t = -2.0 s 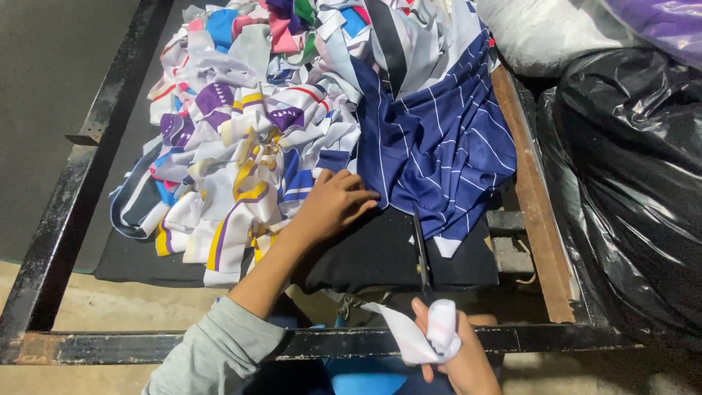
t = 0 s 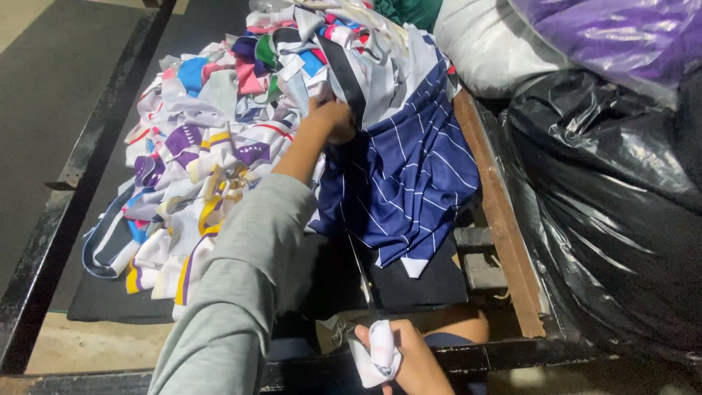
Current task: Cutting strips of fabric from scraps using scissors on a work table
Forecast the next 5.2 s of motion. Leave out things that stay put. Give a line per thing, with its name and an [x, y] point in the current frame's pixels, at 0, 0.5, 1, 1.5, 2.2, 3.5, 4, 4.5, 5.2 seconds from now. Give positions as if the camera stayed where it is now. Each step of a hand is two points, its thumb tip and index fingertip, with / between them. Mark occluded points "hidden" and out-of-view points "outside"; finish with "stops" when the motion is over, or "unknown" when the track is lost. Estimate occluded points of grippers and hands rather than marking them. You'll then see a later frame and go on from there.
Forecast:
scissors with white cloth-wrapped handle: [367, 298] [366, 298] [366, 299] [401, 288] [411, 251] [388, 285] [364, 287] [356, 270] [357, 269]
navy pinstriped fabric piece: [404, 176] [394, 166] [401, 143] [408, 158] [407, 169] [397, 169] stops
left hand: [343, 129]/[348, 121] [358, 122]/[347, 101] [389, 21]/[380, 19] [368, 141]/[364, 129] [349, 211]/[345, 183] [337, 226]/[333, 226] [332, 225]/[336, 202] [331, 229]/[331, 225] [332, 229]/[330, 225]
right hand: [352, 328]/[371, 355] [352, 336]/[370, 335] [349, 340]/[367, 337] [410, 331]/[399, 344] [394, 284]/[407, 306] [385, 313]/[391, 335] [367, 313]/[372, 346] [350, 295]/[366, 324] [358, 305]/[351, 303]

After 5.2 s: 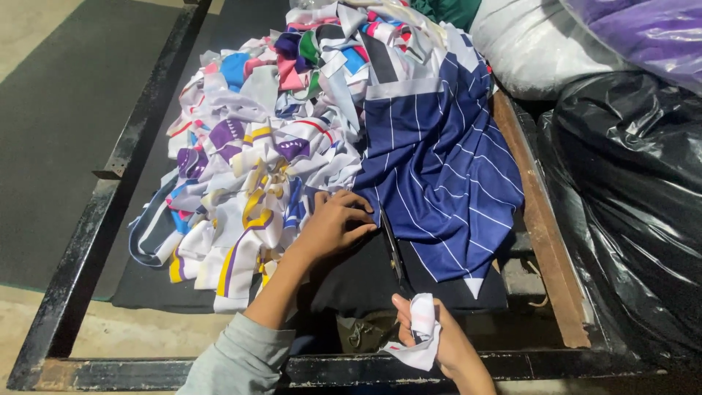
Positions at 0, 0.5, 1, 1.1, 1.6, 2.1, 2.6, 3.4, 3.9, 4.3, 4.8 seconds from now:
scissors with white cloth-wrapped handle: [398, 271] [395, 269] [395, 268] [397, 268] [396, 266] [399, 266] [398, 264] [396, 262] [391, 259] [390, 253] [388, 246]
left hand: [375, 229]/[373, 226] [375, 230]/[374, 225] [377, 235]/[376, 230] [378, 236]/[376, 231] [372, 225]/[367, 190] [376, 230]/[369, 192] [377, 232]/[368, 192] stops
right hand: [400, 307]/[392, 305] [388, 297]/[407, 332] [388, 294]/[404, 331] [388, 295]/[407, 330] [390, 300]/[415, 330] [394, 302]/[419, 334] [392, 300]/[409, 329] [398, 317]/[409, 324] [379, 287]/[396, 316] [386, 310]/[399, 314] [375, 273]/[399, 295]

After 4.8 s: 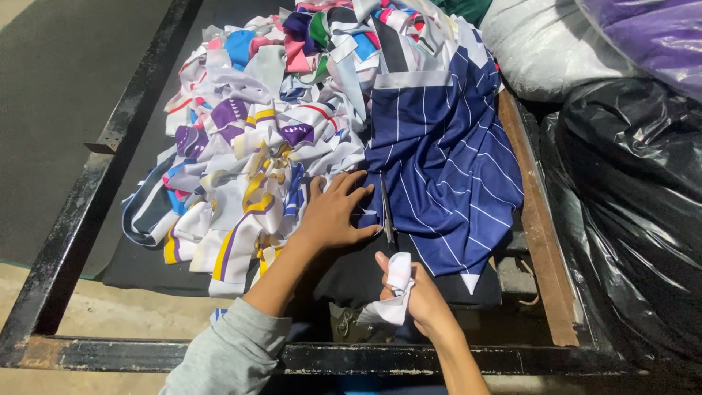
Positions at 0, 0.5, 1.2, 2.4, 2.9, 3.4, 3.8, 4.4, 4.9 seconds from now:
scissors with white cloth-wrapped handle: [391, 237] [419, 275] [480, 192] [417, 273] [417, 275] [411, 269] [408, 263] [400, 259] [396, 252]
navy pinstriped fabric piece: [443, 163] [447, 170] [452, 166] [452, 178] stops
left hand: [379, 228]/[371, 187] [376, 222]/[367, 218] [386, 220]/[377, 182] [383, 219]/[370, 176] stops
right hand: [376, 264]/[399, 286] [447, 330]/[445, 344] [447, 228]/[445, 229] [422, 300]/[434, 332] [422, 303]/[435, 338] [408, 300]/[429, 328] [404, 292]/[425, 320] [397, 295]/[399, 310] [385, 285]/[400, 316]

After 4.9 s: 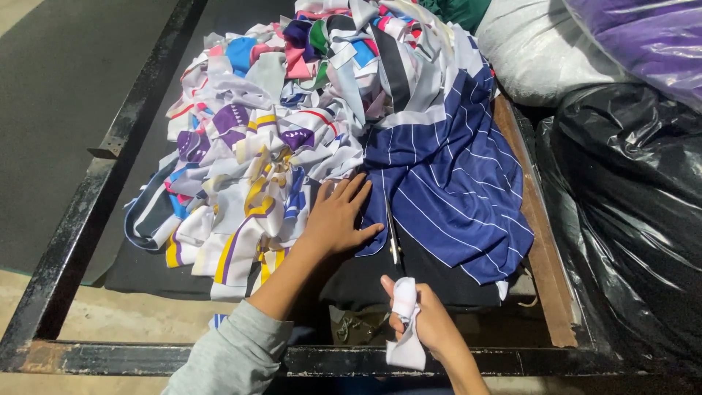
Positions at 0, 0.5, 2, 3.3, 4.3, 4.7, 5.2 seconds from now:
scissors with white cloth-wrapped handle: [396, 255] [394, 246] [386, 224] [449, 256] [452, 259] [462, 269] [438, 252]
navy pinstriped fabric piece: [449, 180] [449, 180] [447, 180] [460, 185] stops
left hand: [382, 225]/[369, 181] [382, 225]/[370, 181] [380, 230]/[368, 185] [376, 211]/[381, 178] [392, 220]/[390, 184] [390, 231]/[370, 177] [391, 235]/[368, 177]
right hand: [385, 287]/[401, 318] [384, 282]/[396, 318] [374, 265]/[380, 279] [450, 290]/[449, 320] [447, 281]/[457, 306] [456, 292]/[465, 320] [435, 272]/[434, 279]

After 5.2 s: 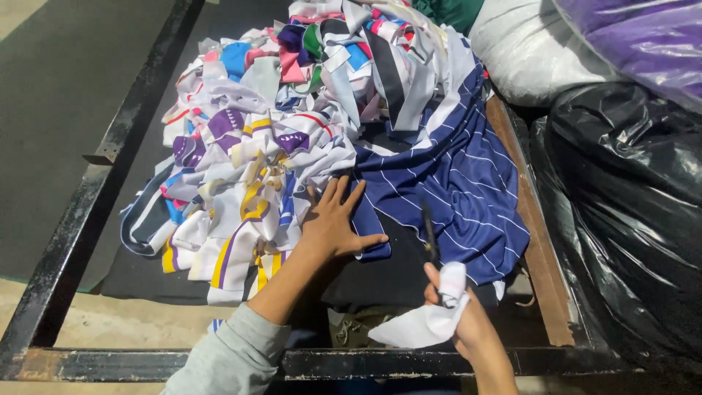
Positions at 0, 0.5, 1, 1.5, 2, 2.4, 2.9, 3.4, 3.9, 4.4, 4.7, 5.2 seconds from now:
scissors with white cloth-wrapped handle: [433, 252] [458, 275] [417, 274] [407, 262] [405, 259] [400, 255] [396, 248] [387, 236] [382, 229] [380, 223] [414, 256] [470, 259]
left hand: [386, 236]/[362, 179] [388, 234]/[368, 180] [383, 236]/[352, 178] [382, 239]/[349, 179] [381, 241]/[348, 179] [382, 241]/[348, 179] [382, 242]/[347, 179] [380, 246]/[348, 182] [380, 249]/[347, 182] [380, 248]/[349, 182] [386, 251]/[377, 186] [412, 240]/[416, 202]
right hand: [431, 272]/[430, 279] [459, 300]/[460, 341] [430, 301]/[448, 328] [420, 293]/[441, 300] [415, 282]/[437, 310] [413, 283]/[433, 297] [406, 277]/[428, 291] [392, 253]/[408, 283] [382, 247]/[398, 275] [375, 237]/[392, 267] [440, 292]/[427, 293] [479, 285]/[486, 313]

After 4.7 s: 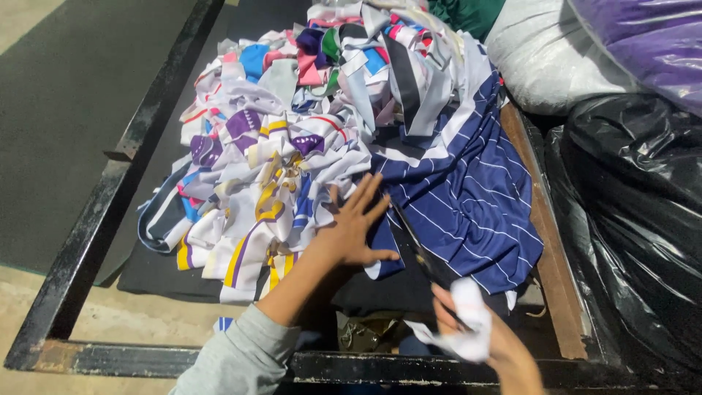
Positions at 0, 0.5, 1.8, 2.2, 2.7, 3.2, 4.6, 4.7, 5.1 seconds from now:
scissors with white cloth-wrapped handle: [424, 261] [482, 268] [435, 270] [431, 268] [429, 266] [425, 263] [411, 246] [408, 241] [405, 238]
navy pinstriped fabric piece: [469, 199] [479, 210] [469, 202] stops
left hand: [398, 255]/[392, 190] [426, 246]/[431, 208] [403, 246]/[366, 181] stops
right hand: [451, 299]/[437, 299] [491, 295]/[497, 323] [455, 296]/[475, 322] [447, 293]/[462, 323] [444, 295]/[466, 313] [439, 295]/[461, 305] [415, 275]/[431, 288] [410, 271]/[428, 291] [404, 261]/[421, 287]

